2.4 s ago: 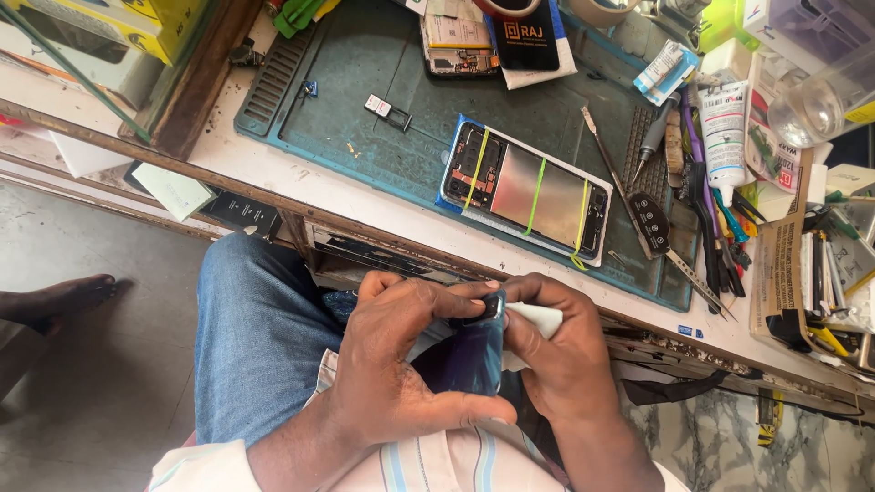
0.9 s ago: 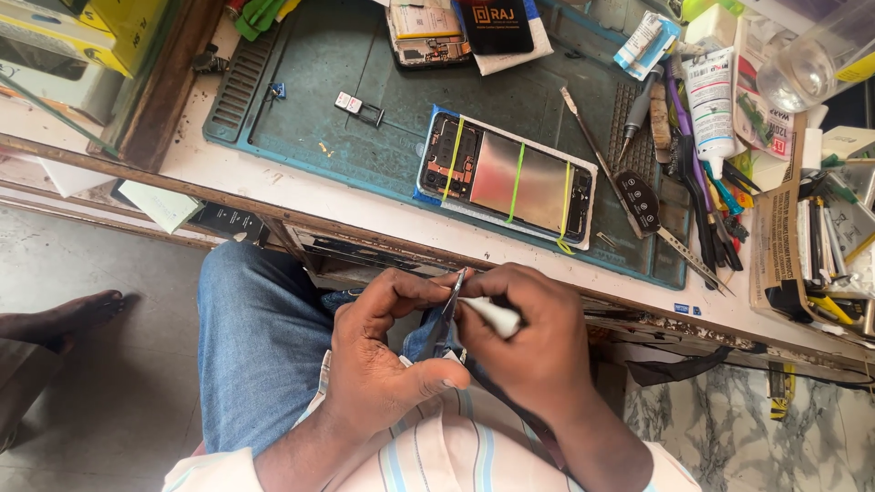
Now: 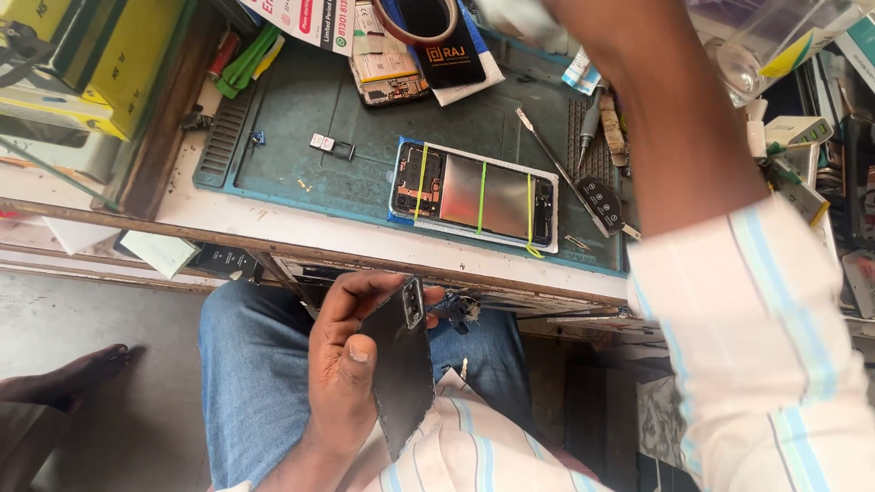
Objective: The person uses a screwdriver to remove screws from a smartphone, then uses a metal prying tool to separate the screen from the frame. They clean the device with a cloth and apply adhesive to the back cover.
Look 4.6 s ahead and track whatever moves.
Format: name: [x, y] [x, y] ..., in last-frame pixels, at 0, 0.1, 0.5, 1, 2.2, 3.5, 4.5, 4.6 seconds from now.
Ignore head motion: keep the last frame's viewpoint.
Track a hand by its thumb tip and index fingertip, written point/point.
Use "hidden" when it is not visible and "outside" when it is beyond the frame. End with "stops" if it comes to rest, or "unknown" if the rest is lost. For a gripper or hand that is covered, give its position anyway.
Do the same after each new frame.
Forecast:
black phone back cover: [401, 364] [394, 358] [387, 318] [520, 178] [491, 179] [480, 199] stops
T-7000 glue tube: [651, 111] [651, 111] [651, 111] [651, 111] [651, 111] [638, 186] [459, 352] [457, 355]
left hand: [359, 348]/[396, 280] [347, 347]/[386, 269] [371, 365]/[340, 208] [404, 325]/[362, 221] [428, 334]/[429, 309] [496, 356]/[451, 273] [436, 334]/[425, 359] [434, 333]/[425, 362]
right hand: [507, 0]/outside [496, 6]/outside [449, 399]/[458, 242] [538, 248]/[590, 117] [514, 243]/[535, 102] [738, 258]/[732, 273] [527, 352]/[526, 333] [523, 372]/[524, 328]

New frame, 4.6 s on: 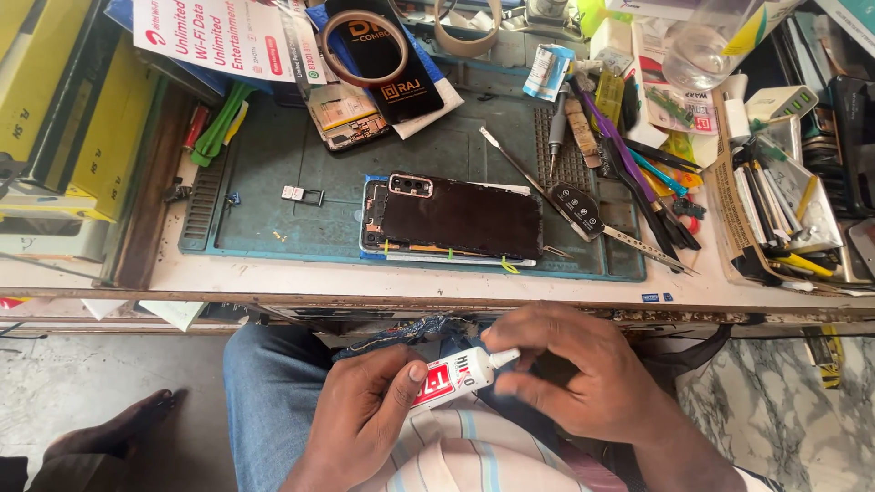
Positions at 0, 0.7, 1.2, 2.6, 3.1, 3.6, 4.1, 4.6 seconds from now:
black phone back cover: [461, 217] [457, 213] [506, 112] [509, 127] stops
open smartphone with green bands: [443, 234] [443, 234] [443, 234] [513, 223] [588, 250] [437, 290] [404, 305] [415, 297]
T-7000 glue tube: [448, 379] [370, 341] [355, 328] [323, 131] [458, 142] [445, 162] stops
yellow-green rubber band: [507, 264] [507, 264] [507, 264] [582, 235] [664, 273] [542, 320] [451, 400] [470, 377]
left hand: [422, 360]/[422, 387] [353, 346]/[367, 349] [343, 336]/[356, 325] [298, 160]/[300, 111] [436, 155]/[453, 115] [409, 379]/[406, 226] [396, 288]/[428, 228] [403, 273]/[440, 224]
right hand: [508, 392]/[506, 348] [474, 264]/[474, 184] [511, 158]/[541, 84] [542, 278]/[552, 167] [610, 314]/[638, 207] [482, 370]/[507, 261] [485, 376]/[464, 357] [483, 427]/[480, 402]

